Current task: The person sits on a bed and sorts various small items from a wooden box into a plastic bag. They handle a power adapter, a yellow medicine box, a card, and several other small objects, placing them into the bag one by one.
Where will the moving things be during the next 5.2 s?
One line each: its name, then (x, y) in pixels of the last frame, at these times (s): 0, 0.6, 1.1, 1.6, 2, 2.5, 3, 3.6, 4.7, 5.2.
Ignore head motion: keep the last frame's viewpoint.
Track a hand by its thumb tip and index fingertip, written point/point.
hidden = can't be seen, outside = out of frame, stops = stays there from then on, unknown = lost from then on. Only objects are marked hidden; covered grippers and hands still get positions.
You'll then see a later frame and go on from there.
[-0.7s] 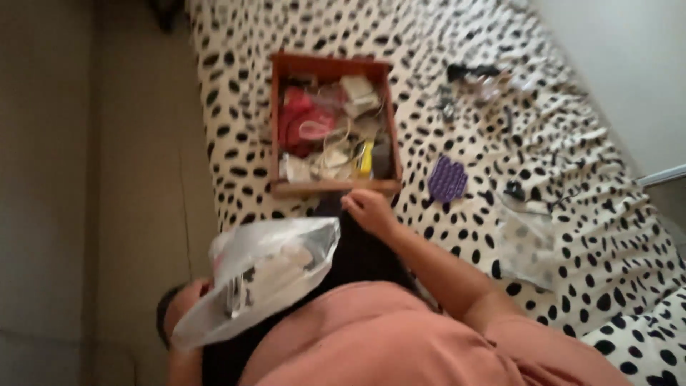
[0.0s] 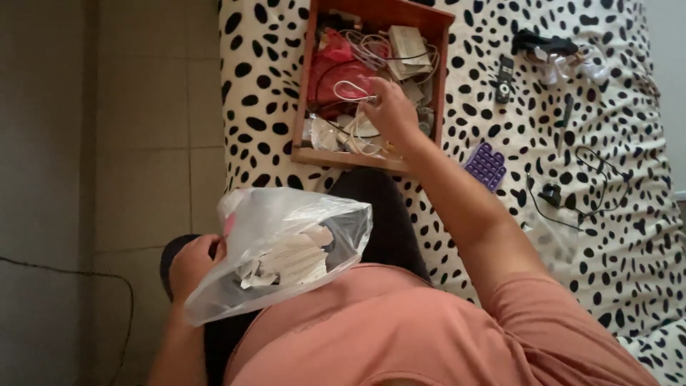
thin white cable: (354, 92) (451, 17) (503, 109) (501, 121) (479, 110) stops
cream cord: (359, 133) (359, 133) (359, 133) (359, 133) (359, 133) (369, 117) (388, 128) (436, 237) (462, 257) (474, 255)
left hand: (223, 242)/(221, 247) (224, 242)/(222, 246) (219, 259)/(213, 246) (222, 257)/(216, 251) (223, 251)/(216, 242) (231, 254)/(222, 242) (190, 220)/(187, 216) (378, 292)/(376, 295) (374, 306)/(373, 316) (365, 290)/(359, 292)
right hand: (362, 104)/(368, 86) outside/(493, 12) (543, 107)/(528, 120) (538, 112)/(540, 111) (491, 136)/(488, 133) (366, 141)/(371, 139) (378, 165)/(384, 159) (429, 301)/(399, 285) (424, 318)/(414, 290) outside/(438, 347)

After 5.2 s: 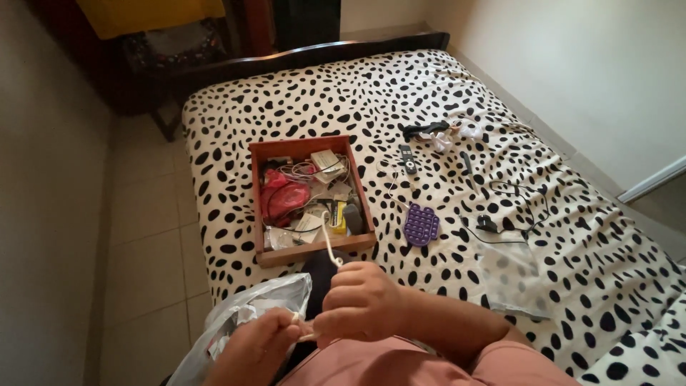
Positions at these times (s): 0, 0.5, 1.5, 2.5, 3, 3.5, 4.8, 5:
cream cord: (331, 259) (310, 290) (278, 317) (301, 324) (264, 315) (287, 335) (259, 308) (293, 321)
left hand: (296, 327)/(298, 335) (302, 342)/(321, 338) (265, 313)/(277, 300) (302, 342)/(308, 337) (267, 318)/(283, 303) (290, 352)/(303, 345) (275, 317)/(281, 295) (298, 334)/(295, 336)
right hand: (319, 344)/(317, 323) (307, 300)/(308, 290) (289, 346)/(297, 346) (308, 313)/(312, 316) (289, 354)/(292, 356) (297, 274)/(294, 277) (298, 362)/(302, 356) (300, 328)/(309, 330)

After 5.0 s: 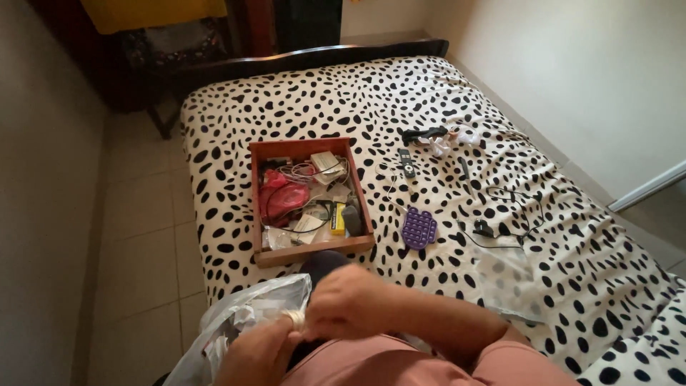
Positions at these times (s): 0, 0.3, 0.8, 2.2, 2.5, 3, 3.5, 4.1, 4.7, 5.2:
cream cord: (294, 320) (294, 323) (291, 299) (384, 207) (387, 205) (392, 202) stops
yellow medicine box: (337, 218) (337, 218) (337, 218) (337, 218) (337, 218) (339, 205) (318, 202) (290, 308) (273, 335) (277, 330)
left hand: (298, 333)/(295, 336) (295, 330)/(305, 348) (285, 303)/(302, 320) (181, 310)/(170, 297) (184, 304)/(172, 295) (121, 365)/(118, 336) (238, 316)/(226, 279) (289, 331)/(271, 298) (274, 331)/(267, 306) (274, 327)/(264, 300)
right hand: (302, 327)/(310, 329) (297, 308)/(287, 306) (302, 299)/(297, 294) (388, 208)/(394, 214) (365, 195)/(358, 195) (337, 229)/(329, 223) (342, 210)/(338, 190) (318, 321)/(319, 290) (293, 334)/(279, 335) (299, 353)/(284, 362)

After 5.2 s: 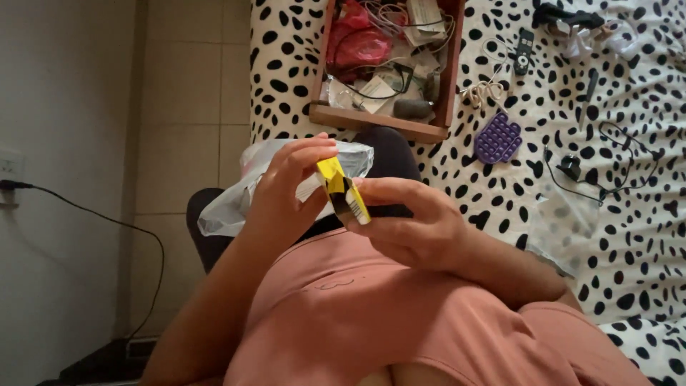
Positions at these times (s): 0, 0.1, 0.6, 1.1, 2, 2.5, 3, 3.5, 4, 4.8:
yellow medicine box: (341, 189) (341, 187) (338, 169) (334, 168) (336, 169) (334, 170) (331, 158) (335, 160) stops
left hand: (332, 184)/(334, 151) (335, 183)/(334, 150) (328, 174)/(324, 141) (318, 169)/(320, 143) (316, 176)/(324, 145) (320, 177)/(332, 152) (314, 164)/(327, 142) (320, 173)/(334, 151) (315, 175)/(330, 150) (314, 178)/(331, 151)
right hand: (366, 222)/(349, 225) (363, 222)/(348, 223) (379, 193)/(370, 178) (366, 184)/(371, 183) (373, 172)/(380, 168) (371, 167)/(376, 167) (366, 166)/(367, 160) (359, 165)/(364, 155) (362, 170)/(365, 172) (361, 178)/(351, 162)

